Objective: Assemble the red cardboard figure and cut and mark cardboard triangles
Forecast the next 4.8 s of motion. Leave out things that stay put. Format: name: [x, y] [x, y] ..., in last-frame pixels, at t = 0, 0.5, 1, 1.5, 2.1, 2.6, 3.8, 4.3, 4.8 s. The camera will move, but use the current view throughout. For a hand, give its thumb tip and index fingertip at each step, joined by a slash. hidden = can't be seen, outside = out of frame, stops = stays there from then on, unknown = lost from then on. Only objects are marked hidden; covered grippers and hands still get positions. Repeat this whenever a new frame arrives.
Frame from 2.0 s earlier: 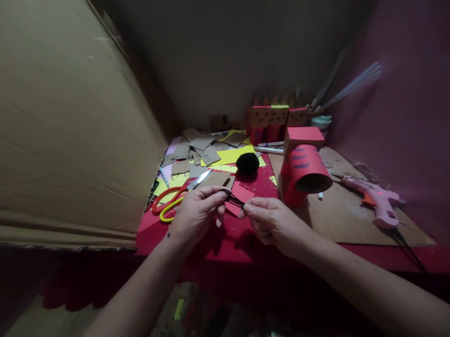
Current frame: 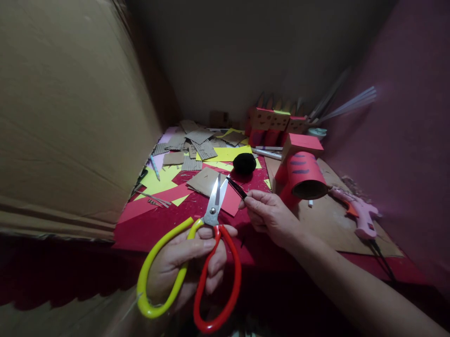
bundle of black yarn strands: [238, 188] [244, 188] [243, 191] [242, 192] [243, 192] [240, 197] [244, 194] [244, 194] [251, 206]
red and yellow scissors: [205, 236] [187, 240] [205, 271] [210, 270] [210, 271] [212, 259] [189, 269] [185, 213] [182, 181]
left hand: [218, 239]/[234, 234] [203, 248]/[216, 257] [205, 305]/[237, 276] [212, 302]/[245, 279] [211, 306]/[243, 281] [223, 279]/[243, 256] [202, 292]/[219, 270] unknown
right hand: [241, 197]/[245, 209] [250, 195]/[251, 207] [250, 197]/[248, 207] [248, 199]/[248, 210] [249, 197]/[249, 208] [245, 203]/[245, 215] [254, 197]/[254, 208] [253, 199]/[254, 207] [254, 182]/[239, 208]

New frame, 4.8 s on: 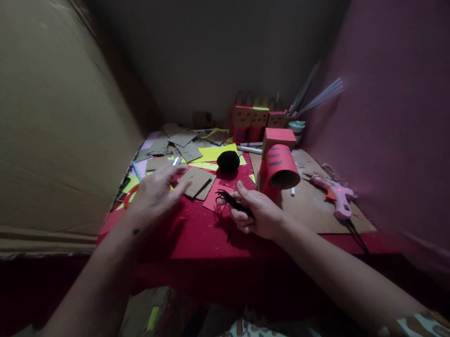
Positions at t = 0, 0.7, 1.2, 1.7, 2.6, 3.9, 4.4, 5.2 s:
bundle of black yarn strands: [233, 202] [238, 210] [249, 214] [253, 222] [250, 222] [249, 229] [253, 238] [262, 213]
left hand: [189, 181]/[188, 174] [237, 207]/[233, 215] [254, 206]/[246, 214] [259, 200]/[254, 206] [240, 209]/[245, 216] [255, 216]/[247, 215] [258, 224]/[243, 225] [265, 202]/[259, 203]
right hand: [233, 179]/[222, 205] [240, 178]/[225, 197] [252, 210]/[248, 201] [257, 205]/[256, 207] [248, 211]/[248, 205] [253, 212]/[247, 219] [251, 223]/[250, 223] [329, 203]/[320, 202]

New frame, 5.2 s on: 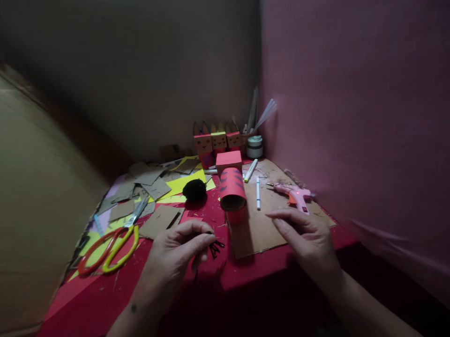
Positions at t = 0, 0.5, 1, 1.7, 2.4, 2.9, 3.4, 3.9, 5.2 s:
bundle of black yarn strands: [214, 246] [226, 231] [226, 231] [228, 234] hidden hidden hidden [221, 247] [205, 215]
pink glue gun: [296, 195] [296, 193] [295, 191] [306, 194] [288, 198] [288, 199] [307, 195] [294, 201] [303, 204]
left hand: [215, 234]/[211, 236] [220, 220]/[226, 219] [222, 215]/[227, 212] [226, 215]/[230, 212] [227, 215]/[232, 216] [227, 214]/[232, 218] [227, 215]/[232, 214] [223, 221]/[228, 219] [216, 198]/[219, 197]
right hand: [275, 218]/[266, 220] [290, 199]/[301, 189] [296, 203]/[303, 190] [302, 206]/[292, 204] [277, 216]/[277, 225] [276, 218]/[278, 225] [297, 211]/[291, 205] [306, 208]/[301, 192] [239, 201]/[235, 203]

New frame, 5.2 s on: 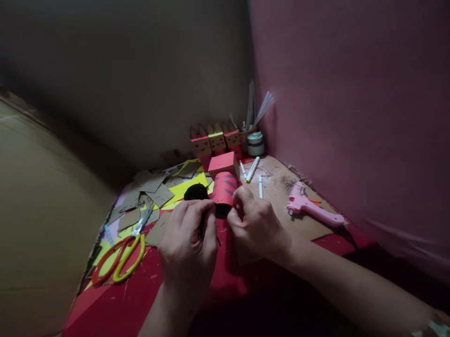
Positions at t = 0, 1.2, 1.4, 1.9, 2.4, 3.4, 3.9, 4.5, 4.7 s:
bundle of black yarn strands: [205, 223] [218, 212] [219, 213] [215, 212] [219, 208] [224, 209] [198, 215] [185, 206] [185, 205]
red cardboard animal figure: [225, 184] [226, 183] [225, 183] [226, 183] [226, 182] [228, 187] [221, 192] [223, 195] [224, 195]
left hand: [211, 207]/[215, 206] [218, 204]/[222, 201] [219, 205]/[222, 202] [219, 210]/[215, 194] [217, 206]/[221, 200] [238, 243]/[238, 243] [229, 229]/[223, 221] [215, 215]/[216, 216] [216, 209]/[217, 206]
right hand: [237, 208]/[233, 210] [239, 207]/[234, 209] [238, 207]/[233, 208] [240, 206]/[235, 208] [240, 206]/[235, 208] [242, 165]/[235, 145] [234, 178]/[233, 158] unknown

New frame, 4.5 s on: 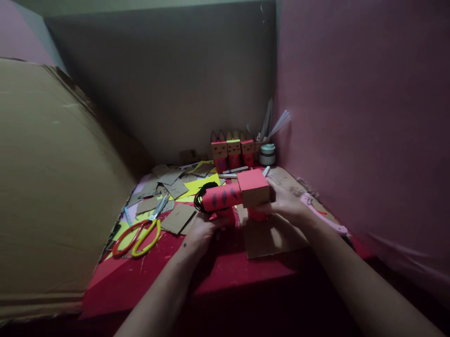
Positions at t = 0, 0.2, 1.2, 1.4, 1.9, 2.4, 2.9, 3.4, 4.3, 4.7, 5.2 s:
red cardboard animal figure: [236, 195] [237, 194] [252, 185] [249, 183] [252, 179] stops
black yarn ball: [209, 187] [209, 187] [209, 187] [209, 187] [209, 193] [205, 183] [190, 168] stops
small brown cardboard rectangle: [147, 205] [147, 205] [147, 205] [147, 205] [147, 205] [147, 205] [147, 205] [146, 205] [145, 206] [185, 193] [208, 199]
left hand: [226, 211]/[226, 214] [228, 207]/[228, 204] unknown

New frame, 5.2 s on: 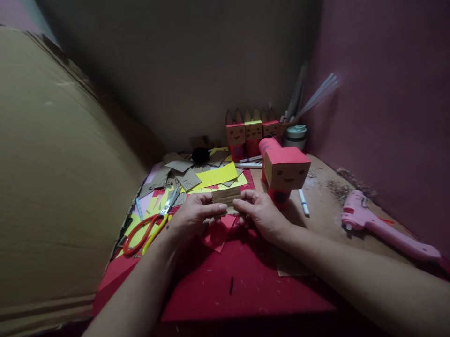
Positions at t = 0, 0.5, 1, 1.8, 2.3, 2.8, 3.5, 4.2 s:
small brown cardboard rectangle: [226, 198] [226, 202] [226, 202] [139, 210] stops
brown cardboard square: [193, 216] [193, 216] [193, 216] [193, 216] [195, 217] [201, 197] [214, 206] [220, 220]
left hand: [229, 209]/[227, 207] [227, 196]/[222, 209] [223, 195]/[219, 208] [196, 208]/[192, 189] [202, 212]/[198, 186] [192, 187]/[190, 191] [211, 200]/[210, 204] [214, 209]/[211, 212]
right hand: [230, 201]/[237, 204] [226, 209]/[230, 212] [229, 207]/[231, 209] [231, 200]/[240, 214] [230, 202]/[239, 215] [227, 199]/[233, 206] [225, 216]/[227, 214] [225, 217]/[225, 213]

